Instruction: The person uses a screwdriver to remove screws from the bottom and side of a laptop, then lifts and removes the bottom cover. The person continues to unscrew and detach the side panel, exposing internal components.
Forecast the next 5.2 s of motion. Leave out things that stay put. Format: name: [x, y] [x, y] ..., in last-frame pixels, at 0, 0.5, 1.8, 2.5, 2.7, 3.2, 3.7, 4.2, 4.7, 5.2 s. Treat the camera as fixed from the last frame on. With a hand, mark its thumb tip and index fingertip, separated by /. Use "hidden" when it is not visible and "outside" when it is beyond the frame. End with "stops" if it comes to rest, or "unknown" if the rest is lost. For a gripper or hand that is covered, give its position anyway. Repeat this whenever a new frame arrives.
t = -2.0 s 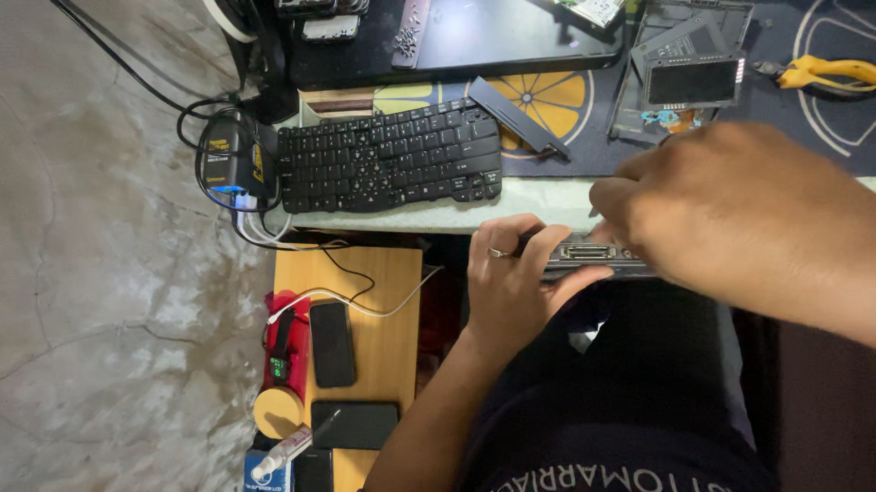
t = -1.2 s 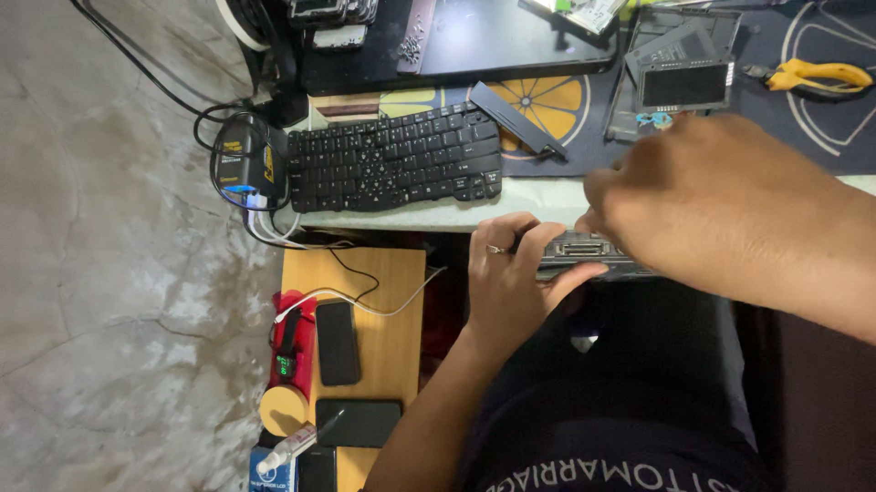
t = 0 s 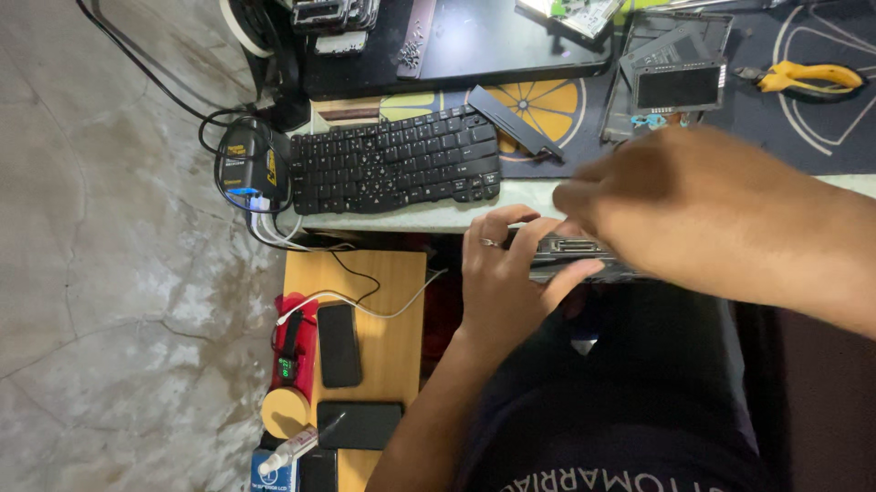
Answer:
silver-grey laptop: [602, 257] [616, 261] [662, 252] [653, 256] [651, 255] [662, 256] [667, 257] [694, 253] [700, 252] [689, 251]
precision screwdriver with red cap: hidden hidden [676, 201] [656, 208] [652, 205] [658, 206] [663, 206] [668, 206] [823, 42] [846, 36]
left hand: [596, 263]/[552, 224] [569, 240]/[567, 225] [579, 233]/[570, 229] [584, 229]/[571, 221] [514, 171]/[508, 167] [409, 21]/[408, 18] [458, 68]/[449, 55] [623, 258]/[607, 227] [637, 266]/[596, 227] [633, 270]/[590, 227]
right hand: [583, 237]/[578, 208] [605, 229]/[601, 214] [666, 208]/[696, 210] [641, 214]/[671, 216] [643, 212]/[672, 217] [645, 218]/[674, 220] [645, 215]/[677, 219] [651, 215]/[669, 205] [848, 46]/[857, 51] outside

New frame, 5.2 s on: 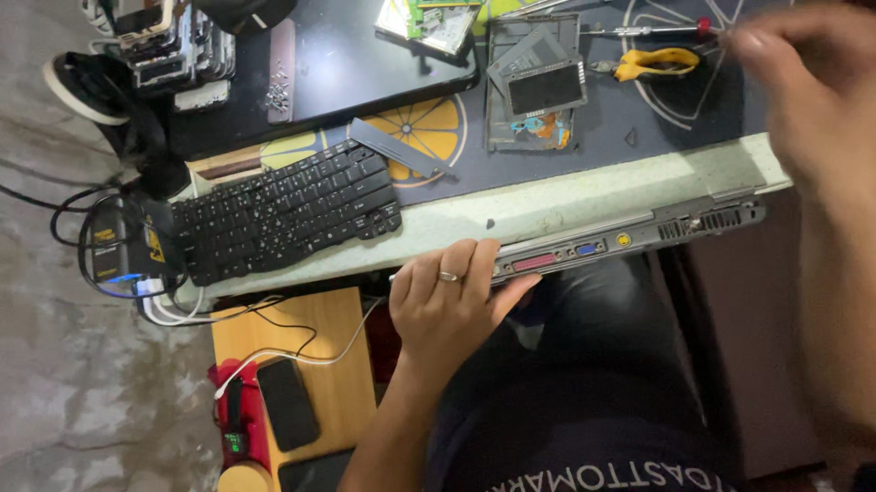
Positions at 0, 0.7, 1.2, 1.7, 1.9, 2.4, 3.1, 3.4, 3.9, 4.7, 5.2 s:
silver-grey laptop: [582, 247] [620, 277] [638, 302] [666, 334] [653, 352] [797, 300] [725, 306] [721, 305] [725, 265] [749, 217] [689, 219]
left hand: [538, 275]/[487, 244] [554, 307]/[503, 279] [547, 335]/[510, 297] [560, 350]/[530, 316] [558, 353]/[530, 317] [558, 347]/[533, 290] [548, 316]/[527, 267] [572, 327]/[537, 258] [574, 294]/[532, 236] [572, 260]/[538, 209] [579, 251]/[534, 200]
right hand: [754, 58]/[749, 63] [705, 291]/[709, 228] [741, 289]/[753, 270] [709, 423]/[761, 326] [644, 448]/[732, 367] [521, 405]/[606, 320] [651, 349]/[730, 265] [638, 336]/[715, 264] [629, 300]/[706, 243] [601, 265]/[667, 200] [579, 251]/[642, 197]

